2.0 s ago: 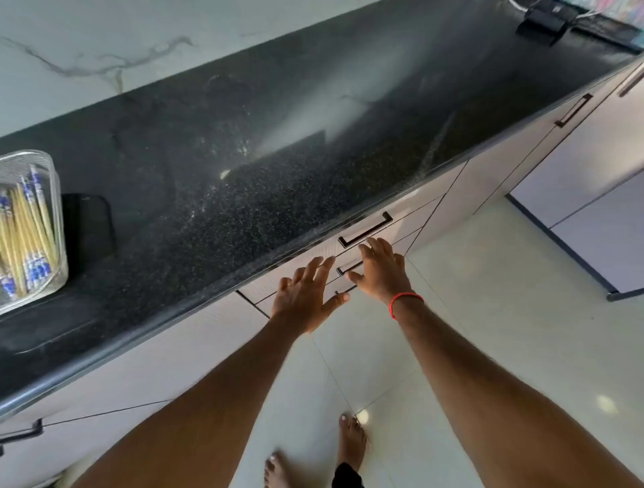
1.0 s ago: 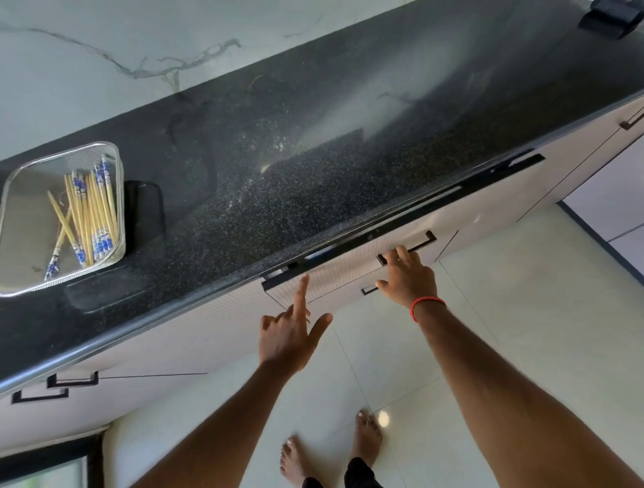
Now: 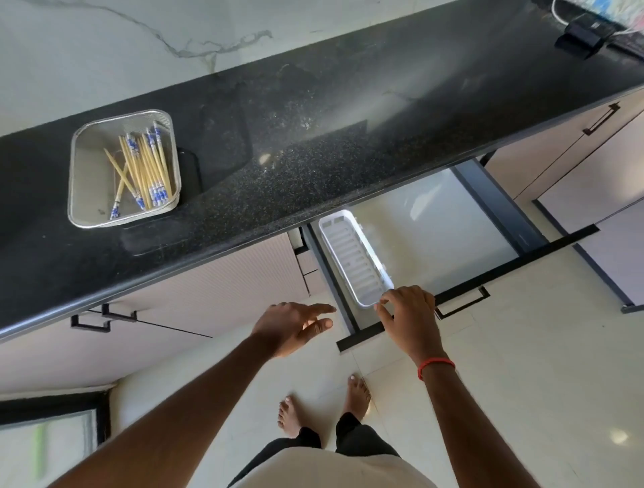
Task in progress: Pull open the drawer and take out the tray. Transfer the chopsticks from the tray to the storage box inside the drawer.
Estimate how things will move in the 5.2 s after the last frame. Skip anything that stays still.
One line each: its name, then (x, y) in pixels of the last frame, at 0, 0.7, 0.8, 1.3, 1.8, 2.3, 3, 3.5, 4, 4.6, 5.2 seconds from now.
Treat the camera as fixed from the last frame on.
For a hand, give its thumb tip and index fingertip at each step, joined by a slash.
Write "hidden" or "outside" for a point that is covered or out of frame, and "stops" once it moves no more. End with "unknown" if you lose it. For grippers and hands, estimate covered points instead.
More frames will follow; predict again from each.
kitchen drawer with black handle: (438, 247) (422, 254) stops
steel mesh tray: (125, 169) (125, 169) (125, 169) (125, 169) (125, 169) (140, 184) (153, 204) stops
bunch of blue-patterned wooden chopsticks: hidden hidden hidden hidden hidden hidden hidden (167, 193) (117, 199) stops
left hand: (331, 320)/(336, 303) (197, 277)/(208, 272) (173, 263)/(186, 257) (128, 214)/(132, 206) (137, 212)/(135, 201) (149, 230)/(150, 225) (142, 221)/(154, 225) (126, 191)/(134, 195) (111, 177)/(120, 185) (107, 175)/(117, 183) (102, 177)/(113, 183)
right hand: (378, 307)/(385, 303) (265, 272)/(268, 267) (239, 265)/(243, 261) (148, 190)/(159, 187) (128, 171)/(138, 166) (162, 202)/(161, 188) (177, 196)/(176, 191) (168, 187)/(167, 182) (121, 183)/(127, 183) (174, 185)/(167, 169) (116, 175)/(121, 179)

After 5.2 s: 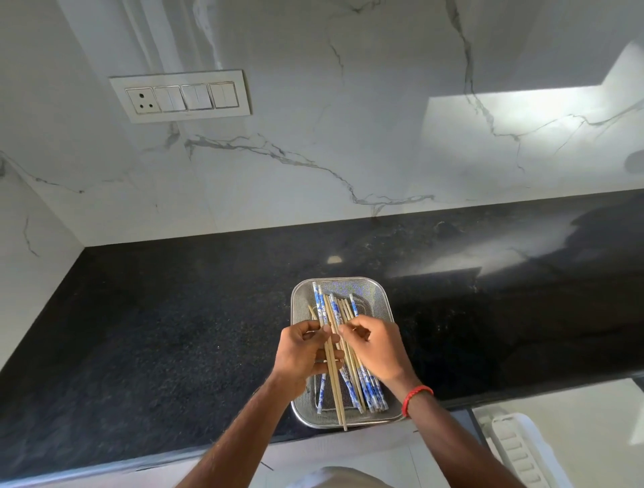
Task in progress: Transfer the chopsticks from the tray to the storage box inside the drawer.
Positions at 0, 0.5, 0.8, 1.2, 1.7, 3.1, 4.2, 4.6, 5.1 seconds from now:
bunch of blue-patterned wooden chopsticks: (331, 354) (320, 359) (324, 367) (324, 366) (355, 370) (577, 463) outside outside hidden
left hand: (328, 327)/(332, 333) (320, 333)/(322, 337) (322, 340)/(326, 343) (324, 338)/(327, 342) (360, 345)/(360, 348) (544, 449)/(550, 463) (518, 466)/(520, 478) (525, 473)/(523, 485) (500, 419)/(499, 428)
right hand: (342, 328)/(342, 331) (367, 342)/(364, 326) (372, 347)/(366, 332) (369, 340)/(373, 320) (357, 369)/(360, 356) (573, 472)/(581, 479) outside outside (517, 448)/(524, 439)

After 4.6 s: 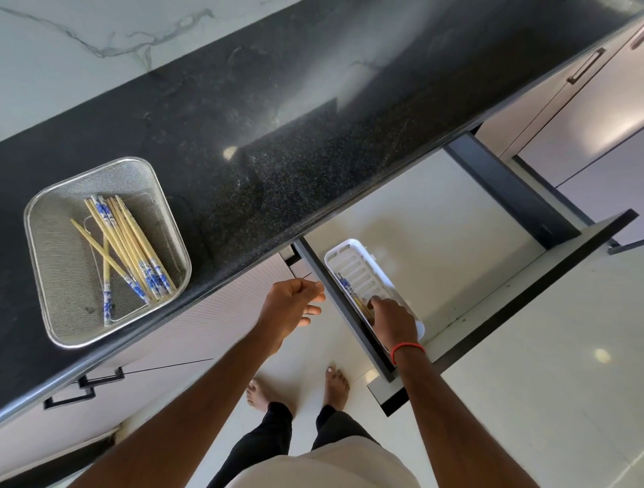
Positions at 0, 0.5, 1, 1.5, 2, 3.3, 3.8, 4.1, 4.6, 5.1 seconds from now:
bunch of blue-patterned wooden chopsticks: hidden hidden hidden (131, 244) (54, 271) (44, 259) (37, 262) (42, 264) (46, 265) (54, 263)
left hand: (318, 282)/(324, 291) (271, 249)/(275, 258) (71, 230)/(89, 237) (20, 247)/(42, 252) (29, 247)/(73, 261) (27, 238)/(59, 244) (24, 248)/(45, 249) (38, 255)/(55, 254) (40, 256)/(61, 254) (60, 254)/(76, 252)
right hand: (381, 315)/(372, 305) (306, 266)/(319, 254) (118, 242)/(123, 233) (143, 250)/(142, 248) (75, 236)/(49, 238) (83, 223)/(71, 216) (48, 239)/(19, 232) (97, 238)/(95, 218) (119, 244)/(118, 215) (43, 274)/(54, 238)

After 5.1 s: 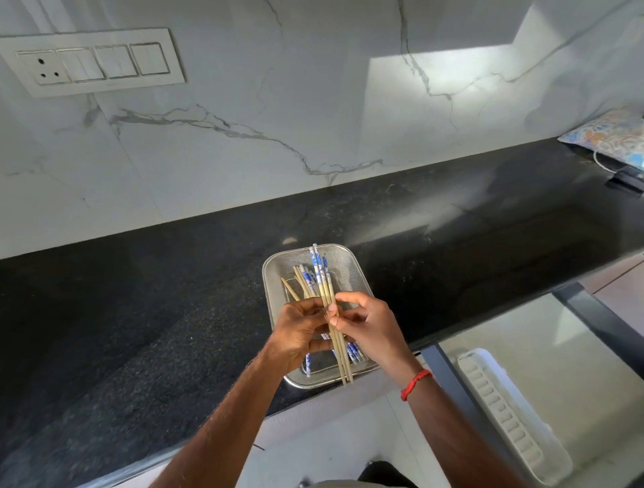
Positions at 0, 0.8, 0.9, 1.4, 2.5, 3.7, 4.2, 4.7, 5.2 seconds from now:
bunch of blue-patterned wooden chopsticks: (332, 313) (437, 336) (466, 345) (540, 390) (508, 411) (511, 418) (515, 419) (523, 427) hidden
left hand: (339, 307)/(342, 308) (450, 334)/(450, 330) (474, 342)/(474, 338) (496, 377)/(502, 385) (506, 406)/(509, 419) (506, 407)/(506, 419) (499, 406)/(501, 418) (485, 393)/(488, 403) (407, 318)/(411, 325)
right hand: (333, 319)/(337, 294) (439, 349)/(443, 312) (463, 356)/(465, 321) (542, 410)/(538, 398) (526, 413)/(516, 411) (528, 419)/(512, 412) (534, 432)/(521, 433) (531, 424)/(533, 435) (469, 331)/(465, 327)

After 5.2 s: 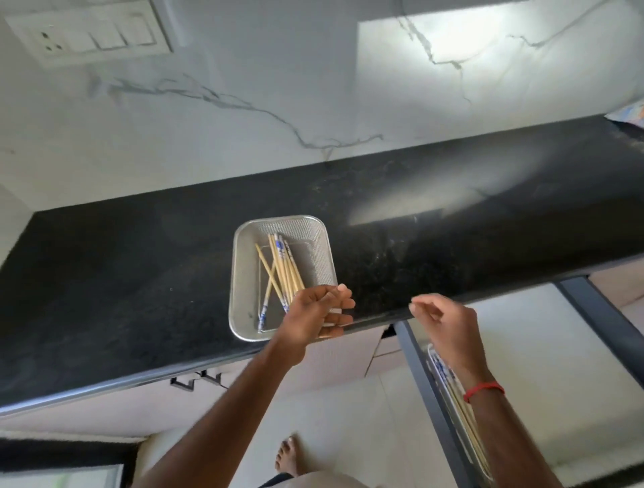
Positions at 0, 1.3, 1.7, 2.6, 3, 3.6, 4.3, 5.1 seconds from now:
bunch of blue-patterned wooden chopsticks: hidden (251, 267) (244, 271) (243, 271) (241, 268) (279, 270) (391, 319) (496, 376)
left hand: (337, 285)/(345, 293) (258, 256)/(262, 264) (247, 257)/(253, 261) (244, 258)/(251, 263) (243, 255)/(248, 259) (283, 265)/(290, 265) (395, 313)/(399, 312) (446, 355)/(451, 367)
right hand: (408, 305)/(407, 302) (251, 275)/(256, 284) (295, 297)/(295, 296) (289, 272)/(290, 269) (297, 271)/(300, 255) (273, 280)/(282, 258) (382, 328)/(401, 290) (498, 393)/(516, 399)

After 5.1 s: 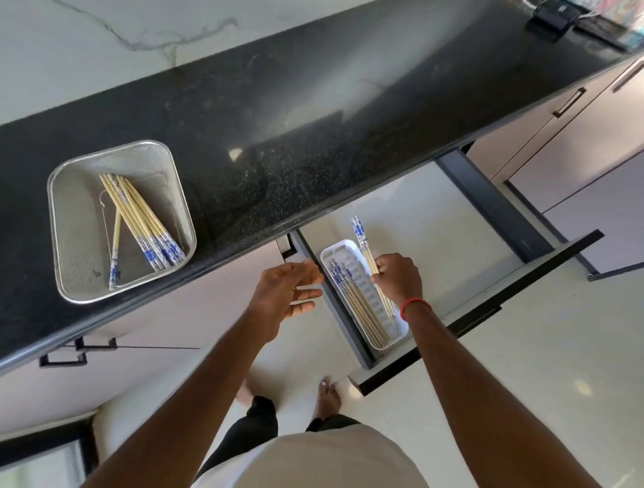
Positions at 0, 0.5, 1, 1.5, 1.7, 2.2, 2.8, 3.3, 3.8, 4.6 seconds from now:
bunch of blue-patterned wooden chopsticks: (373, 267) (363, 285) (367, 293) (364, 294) (362, 293) hidden hidden hidden hidden hidden
blue-patterned wooden chopstick: hidden hidden hidden hidden hidden hidden (128, 221) (127, 215) (73, 255) (42, 223)
left hand: (308, 260)/(318, 271) (300, 270)/(309, 279) (297, 278)/(305, 286) (288, 282)/(297, 291) (274, 279)/(286, 289) (158, 239)/(175, 244) (6, 219)/(41, 225) (12, 229)/(51, 241) (47, 233)/(80, 239) (40, 220)/(52, 210)
right hand: (377, 281)/(388, 282) (372, 289)/(369, 290) (369, 305)/(363, 306) (368, 307)/(365, 308) (362, 309)/(364, 308) (230, 233)/(237, 225) (139, 236)/(146, 230) (128, 236)/(136, 210) (86, 203)/(66, 203) (133, 213)/(133, 208)

